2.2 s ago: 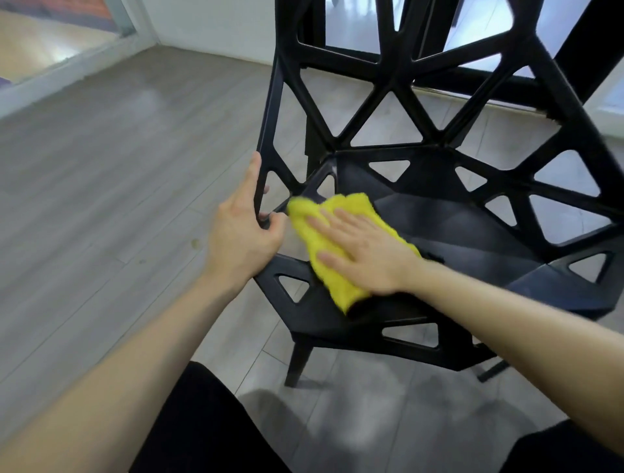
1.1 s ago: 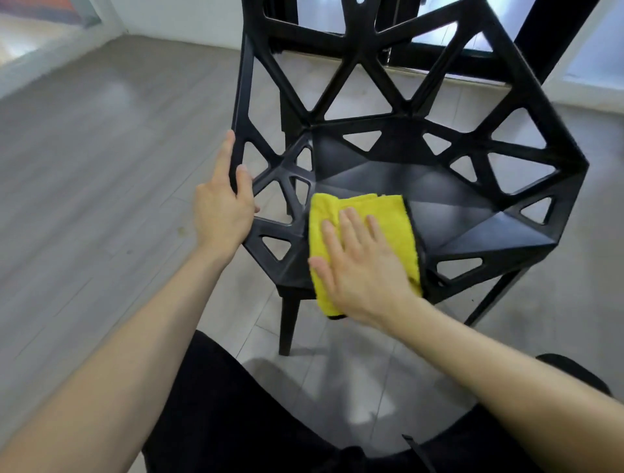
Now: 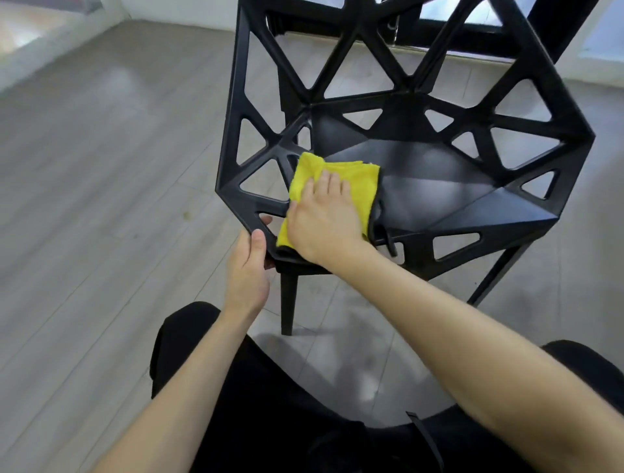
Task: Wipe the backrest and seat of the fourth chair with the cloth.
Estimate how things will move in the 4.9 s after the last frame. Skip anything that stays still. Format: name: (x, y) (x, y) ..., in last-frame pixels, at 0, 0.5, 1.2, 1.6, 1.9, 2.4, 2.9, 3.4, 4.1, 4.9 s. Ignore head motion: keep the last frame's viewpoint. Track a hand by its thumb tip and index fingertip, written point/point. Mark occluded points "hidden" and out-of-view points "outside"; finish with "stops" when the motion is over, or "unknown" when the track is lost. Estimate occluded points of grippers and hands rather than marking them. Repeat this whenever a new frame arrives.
yellow cleaning cloth: (331, 200) (378, 228) (401, 229) (425, 225) (515, 171) (437, 201) (444, 189) (432, 181) (348, 127) (408, 133)
black lattice chair: (400, 146) (392, 145) (379, 147) (379, 149) (376, 147) (358, 145) (356, 142) (361, 148) (368, 146) (370, 141)
left hand: (257, 229)/(274, 222) (264, 250)/(253, 231) (334, 263)/(343, 251) (351, 258)/(344, 257) (355, 253)/(346, 255) (326, 178)/(311, 169) (325, 185)/(312, 165) (327, 195)/(316, 172) (327, 195)/(317, 174) (333, 196)/(317, 182)
right hand: (298, 201)/(321, 179) (334, 229)/(355, 204) (378, 244)/(379, 210) (390, 231)/(397, 199) (486, 181)/(496, 154) (407, 206)/(409, 173) (412, 191)/(426, 165) (401, 183)/(409, 152) (332, 135)/(335, 112) (386, 140)/(396, 121)

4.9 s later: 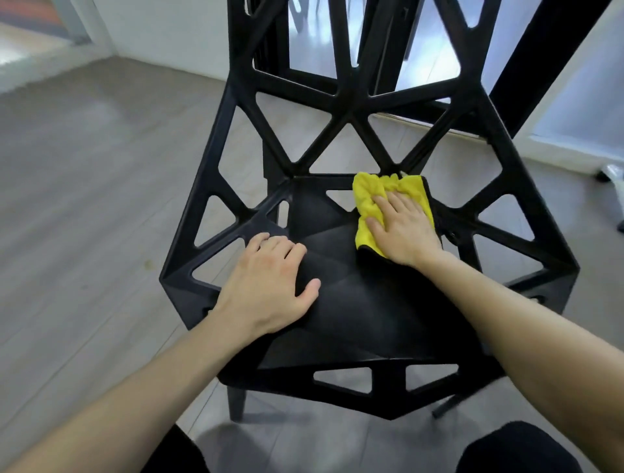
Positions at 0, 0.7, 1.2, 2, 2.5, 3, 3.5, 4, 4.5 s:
yellow cleaning cloth: (392, 210) (325, 211) (309, 221) (291, 213) (252, 226) (171, 345) (190, 364) (216, 187) (246, 119)
black lattice chair: (356, 219) (369, 222) (371, 228) (369, 226) (365, 228) (364, 242) (366, 234) stops
left hand: (315, 278)/(299, 258) (185, 234)/(193, 242) (177, 231)/(192, 237) (198, 184)/(225, 204) (192, 202)/(204, 234) (204, 202)/(217, 226) (196, 182)/(206, 202) (185, 84)/(178, 110) (245, 45)/(222, 76)
right hand: (370, 215)/(379, 196) (298, 221)/(307, 194) (287, 230)/(290, 205) (273, 215)/(271, 193) (241, 239)/(233, 233) (158, 377)/(153, 346) (216, 355)/(218, 337) (270, 175)/(266, 189) (226, 124)/(261, 122)

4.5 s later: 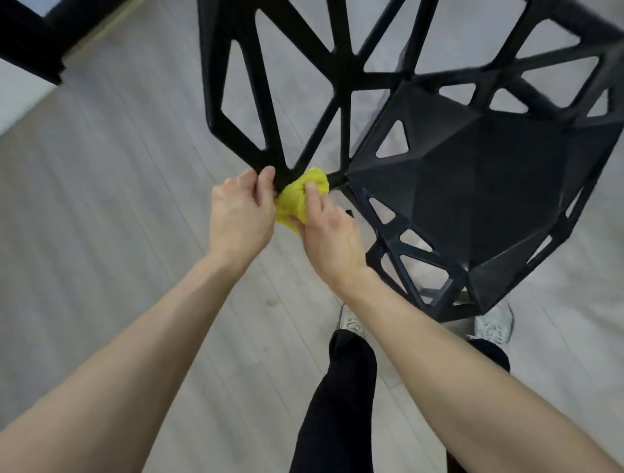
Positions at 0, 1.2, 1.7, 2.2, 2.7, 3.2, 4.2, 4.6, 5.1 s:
yellow cleaning cloth: (300, 197) (400, 283) (396, 222) (376, 227) (405, 302) (472, 228) (495, 219) (482, 240) (442, 230)
black lattice chair: (409, 146) (412, 154) (401, 146) (400, 150) (404, 149) (408, 149) (387, 162) (378, 168) (391, 164)
left hand: (266, 165)/(266, 202) (268, 165)/(269, 197) (327, 230)/(339, 237) (325, 232)/(338, 242) (327, 232)/(340, 241) (326, 231)/(340, 239) (445, 280)/(398, 250) (469, 270)/(381, 223) (411, 236)/(369, 232)
right hand: (295, 218)/(314, 186) (414, 319)/(398, 274) (406, 238)/(388, 215) (398, 251)/(366, 225) (437, 344)/(400, 326) (467, 272)/(452, 238) (512, 245)/(486, 224) (507, 264)/(477, 252) (474, 240)/(443, 239)

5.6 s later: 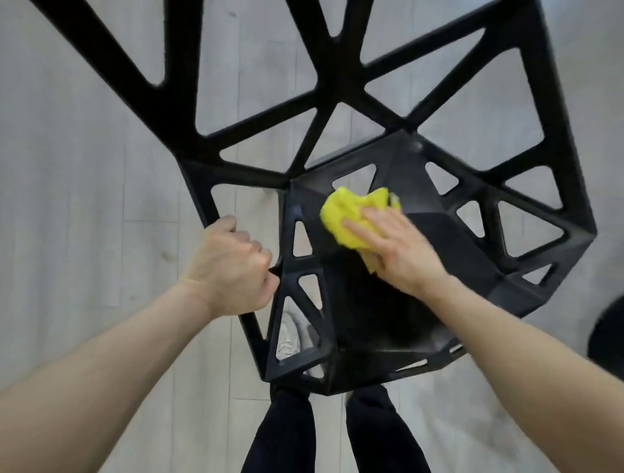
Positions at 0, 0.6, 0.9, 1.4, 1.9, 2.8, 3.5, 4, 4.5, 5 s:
yellow cleaning cloth: (357, 216) (271, 184) (278, 181) (377, 78) (406, 147) (456, 182) (555, 261) (537, 156) (405, 248) (436, 217)
left hand: (260, 262)/(241, 276) (256, 273)/(239, 279) (256, 276)/(240, 279) (256, 274)/(241, 281) (253, 275)/(238, 281) (275, 272)/(276, 264) (386, 232)/(358, 188) (386, 233)/(360, 188) (333, 249)/(327, 241) (256, 268)/(221, 268)
right hand: (368, 241)/(349, 216) (292, 207)/(264, 177) (306, 202)/(272, 172) (381, 120)/(381, 69) (410, 173)/(396, 138) (453, 208)/(451, 179) (583, 285)/(577, 243) (545, 197)/(548, 151) (396, 282)/(392, 248) (400, 247)/(417, 207)

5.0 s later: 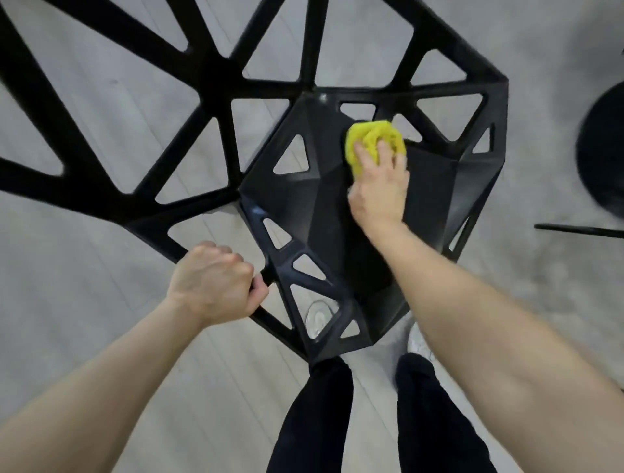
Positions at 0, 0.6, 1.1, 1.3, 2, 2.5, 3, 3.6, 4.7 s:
yellow cleaning cloth: (373, 146) (399, 273) (521, 313) (573, 366) outside outside outside outside hidden
black lattice chair: (307, 176) (344, 189) (441, 185) (502, 154) (565, 114) outside outside outside hidden
left hand: (249, 276)/(220, 293) (292, 293)/(267, 312) (430, 289)/(400, 304) (515, 259)/(461, 260) (578, 268)/(511, 236) outside/(595, 175) outside/(620, 193) outside unknown
right hand: (360, 189)/(354, 147) (409, 309)/(388, 280) (524, 343)/(521, 307) (569, 388)/(577, 353) outside outside outside outside unknown

